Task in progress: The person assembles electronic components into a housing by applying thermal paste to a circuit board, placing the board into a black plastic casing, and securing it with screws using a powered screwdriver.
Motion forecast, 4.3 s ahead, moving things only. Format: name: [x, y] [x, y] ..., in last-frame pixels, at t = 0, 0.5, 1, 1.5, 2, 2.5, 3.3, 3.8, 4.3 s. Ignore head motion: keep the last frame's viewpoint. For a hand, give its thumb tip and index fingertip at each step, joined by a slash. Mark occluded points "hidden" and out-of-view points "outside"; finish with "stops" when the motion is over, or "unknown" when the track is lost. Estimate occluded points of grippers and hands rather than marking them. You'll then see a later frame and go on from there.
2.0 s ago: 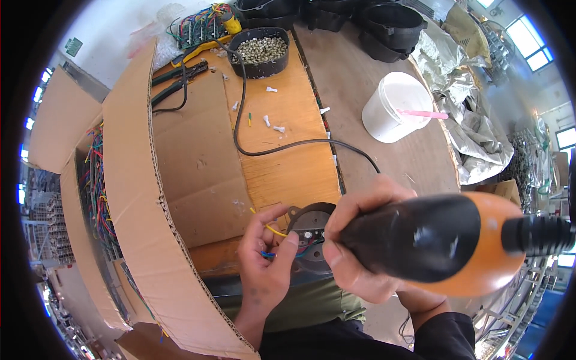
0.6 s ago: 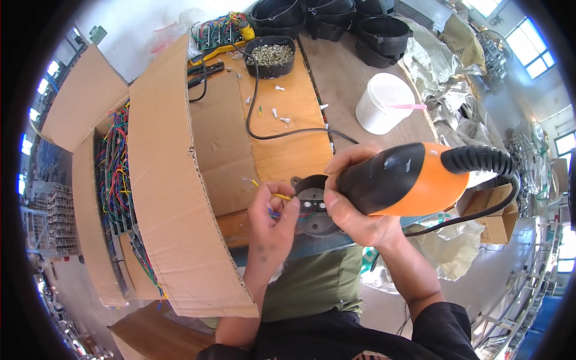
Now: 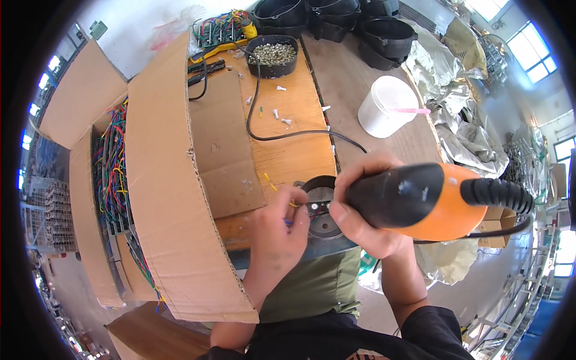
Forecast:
orange and black electric screwdriver: [414, 200] [438, 210] [446, 209] [443, 179] [408, 155] [410, 161] [431, 287] [433, 303] [438, 293]
round black housing with wired board: [321, 207] [326, 205] [333, 203] [336, 203] [329, 212] [340, 203] stops
left hand: [312, 211]/[301, 198] [327, 241]/[314, 205] [324, 241]/[316, 208] [325, 246]/[318, 204] [346, 248]/[304, 201] [329, 274]/[284, 237] [301, 264]/[317, 253] [302, 274]/[314, 275] [310, 282]/[319, 280]
right hand: [333, 211]/[340, 191] [355, 224]/[364, 201] [385, 225]/[399, 197] [437, 208]/[456, 168] [340, 186]/[355, 154] [412, 193]/[431, 159] [436, 303]/[446, 267] [443, 314]/[452, 279] [454, 302]/[459, 271]

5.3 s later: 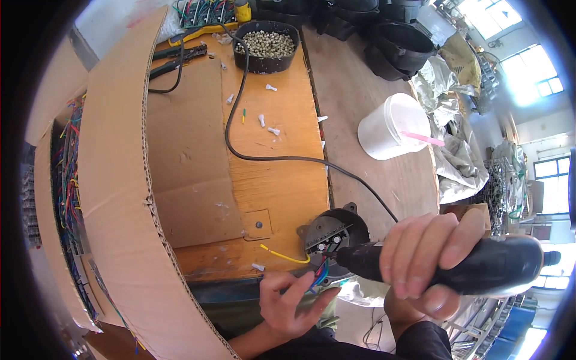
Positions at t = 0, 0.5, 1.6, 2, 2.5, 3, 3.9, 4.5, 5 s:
orange and black electric screwdriver: [450, 265] [439, 268] [410, 274] [428, 256] [450, 300] [437, 303] outside [404, 260] [422, 186]
round black housing with wired board: [336, 238] [331, 240] [318, 236] [344, 283] [339, 257] [335, 261] [271, 358] outside hidden
left hand: [332, 287]/[309, 273] [323, 287]/[328, 283] [313, 281]/[321, 278] [335, 290]/[309, 246] [349, 282]/[322, 229] [354, 286]/[321, 240] outside outside unknown
right hand: [420, 305]/[454, 248] [353, 296]/[377, 258] [318, 285]/[328, 270] [347, 277]/[358, 237] [409, 329]/[444, 297] [371, 317]/[390, 300] outside unknown

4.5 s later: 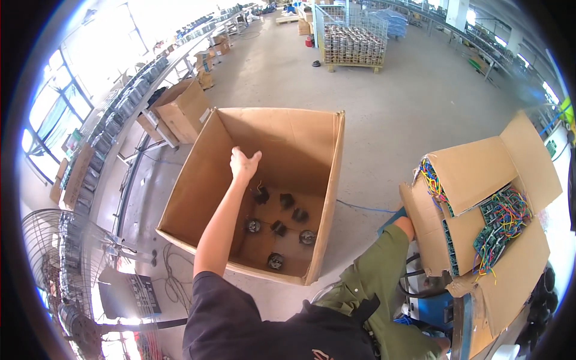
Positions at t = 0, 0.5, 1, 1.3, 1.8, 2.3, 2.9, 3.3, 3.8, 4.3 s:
green circuit board with metal plate and wires: hidden hidden hidden hidden [487, 236] [488, 243] [493, 243] [498, 246] [527, 251] outside
panel of green wired circuit boards: [491, 241] [491, 241] [482, 247] [480, 248] [481, 235] [483, 240] [488, 239] [494, 241] [488, 232] [487, 233]
left hand: [262, 154]/[239, 146] [461, 197]/[465, 182] [468, 251]/[496, 239] [471, 246]/[493, 239] [483, 246]/[493, 220] [486, 250]/[498, 215] [494, 255]/[509, 221] [498, 260]/[514, 226] [487, 242]/[501, 212] outside

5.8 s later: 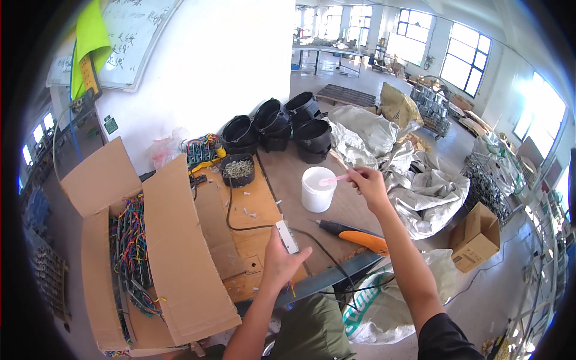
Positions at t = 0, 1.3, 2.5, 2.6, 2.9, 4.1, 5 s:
green circuit board with metal plate and wires: [287, 238] [294, 231] [290, 273] [287, 276] [285, 278] [282, 270] [303, 231]
pink plastic spatula: [338, 178] [347, 172] [315, 252] [312, 258] [314, 270] [321, 179] [329, 220]
left hand: [309, 249]/[289, 227] [315, 242]/[295, 222] [305, 287]/[288, 256] [302, 289]/[284, 257] [300, 291]/[283, 260] [303, 283]/[283, 253] [323, 252]/[304, 229]
right hand: [349, 172]/[347, 174] [357, 173]/[355, 178] [330, 237]/[329, 244] [328, 245]/[328, 253] [330, 255]/[330, 263] [326, 170]/[328, 169] [348, 210]/[345, 210]

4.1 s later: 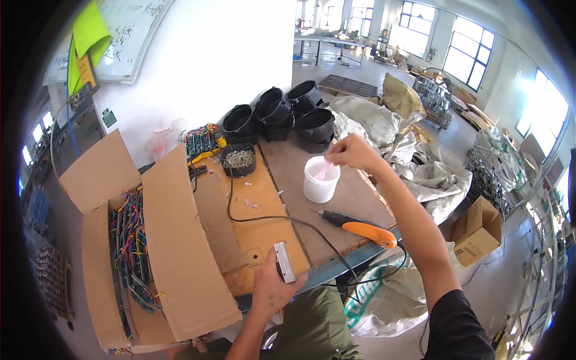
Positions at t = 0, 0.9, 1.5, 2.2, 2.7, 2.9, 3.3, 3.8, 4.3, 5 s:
green circuit board with metal plate and wires: [284, 262] [306, 222] [293, 262] [291, 285] [285, 283] [284, 283] [279, 281] [269, 266] [268, 265] [258, 271]
pink plastic spatula: [325, 168] [333, 211] [322, 239] [315, 255] [314, 272] [315, 277] [310, 284] [332, 157] [330, 165] [330, 165]
left hand: [306, 275]/[286, 245] [327, 244]/[307, 220] [316, 282]/[295, 247] [311, 305]/[295, 266] [310, 301]/[284, 261] [307, 302]/[285, 261] [303, 300]/[281, 261] [294, 280]/[274, 250] [271, 278]/[259, 244] [273, 279]/[248, 251]
right hand: [330, 159]/[332, 159] [352, 200]/[349, 200] [335, 235]/[333, 235] [331, 251]/[333, 251] [332, 270]/[334, 270] [332, 274]/[335, 274] [329, 277]/[331, 276] [347, 152]/[350, 149] [430, 262]/[429, 266] [393, 292]/[393, 290]

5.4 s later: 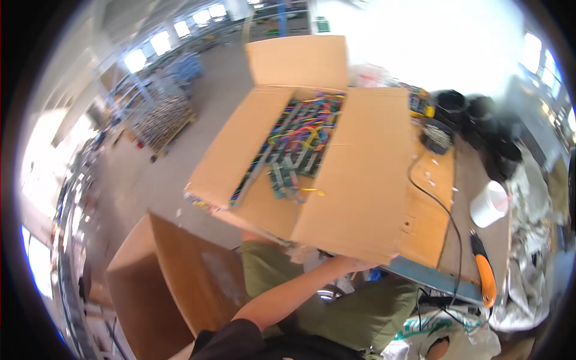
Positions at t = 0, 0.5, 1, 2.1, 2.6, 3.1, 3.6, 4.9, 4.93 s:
green circuit board with metal plate and wires: [382, 253] [366, 275] [393, 321] [452, 248] [439, 246] [429, 246] [429, 245] [447, 234] [448, 234]
round black housing: hidden [444, 277] [423, 237] [424, 238] [420, 242] [424, 247] [427, 245] [443, 232] [443, 232]
left hand: [390, 258]/[386, 233] [375, 291]/[379, 248] [399, 336]/[430, 295] [414, 266]/[408, 209] [409, 276]/[406, 218] [416, 277]/[411, 219] [427, 271]/[420, 219] [436, 249]/[446, 241] [435, 252]/[446, 240]
right hand: [438, 340]/[440, 338] [436, 310]/[450, 297] [425, 305]/[407, 294] [477, 251]/[479, 234] [461, 240]/[457, 226] [443, 234]/[447, 232] [446, 248]/[454, 244] [446, 247]/[447, 259] [447, 247]/[448, 259]

